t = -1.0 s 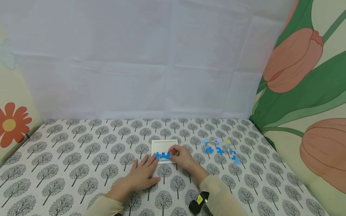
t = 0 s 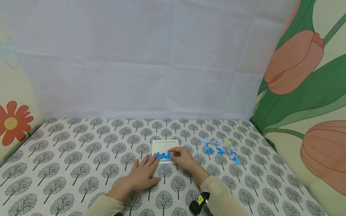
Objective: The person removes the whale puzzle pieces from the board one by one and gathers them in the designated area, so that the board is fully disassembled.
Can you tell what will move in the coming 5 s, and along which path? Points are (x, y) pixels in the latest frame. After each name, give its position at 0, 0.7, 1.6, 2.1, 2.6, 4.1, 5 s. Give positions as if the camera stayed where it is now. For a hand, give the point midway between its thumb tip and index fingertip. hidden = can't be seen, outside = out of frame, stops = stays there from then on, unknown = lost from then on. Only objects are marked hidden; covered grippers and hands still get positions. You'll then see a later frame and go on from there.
blue whale puzzle edge piece: (168, 157) (167, 156) (169, 153) (174, 152) (182, 151) (213, 148) (224, 153)
right hand: (158, 153) (159, 154) (160, 151) (166, 149) (173, 148) (205, 145) (214, 149)

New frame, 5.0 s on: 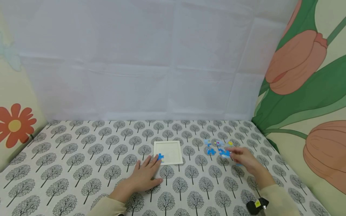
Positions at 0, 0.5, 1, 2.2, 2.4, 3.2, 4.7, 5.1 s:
blue whale puzzle edge piece: (225, 154) (227, 159) stops
right hand: (216, 150) (217, 155) (217, 156) (217, 156) (218, 156) (218, 155) (191, 143) (180, 144)

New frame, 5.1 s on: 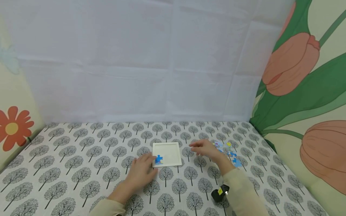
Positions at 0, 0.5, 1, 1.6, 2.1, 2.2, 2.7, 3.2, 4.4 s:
right hand: (179, 146) (164, 151) (153, 156) (151, 158) stops

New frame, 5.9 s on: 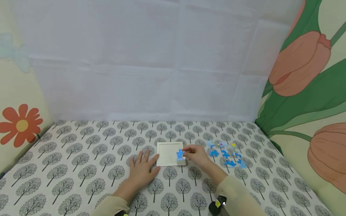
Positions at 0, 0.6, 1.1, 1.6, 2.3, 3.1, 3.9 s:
blue whale puzzle corner piece: (181, 155) (196, 156) (210, 156) (216, 159) (217, 161) stops
right hand: (172, 152) (186, 152) (200, 153) (206, 155) (207, 158) stops

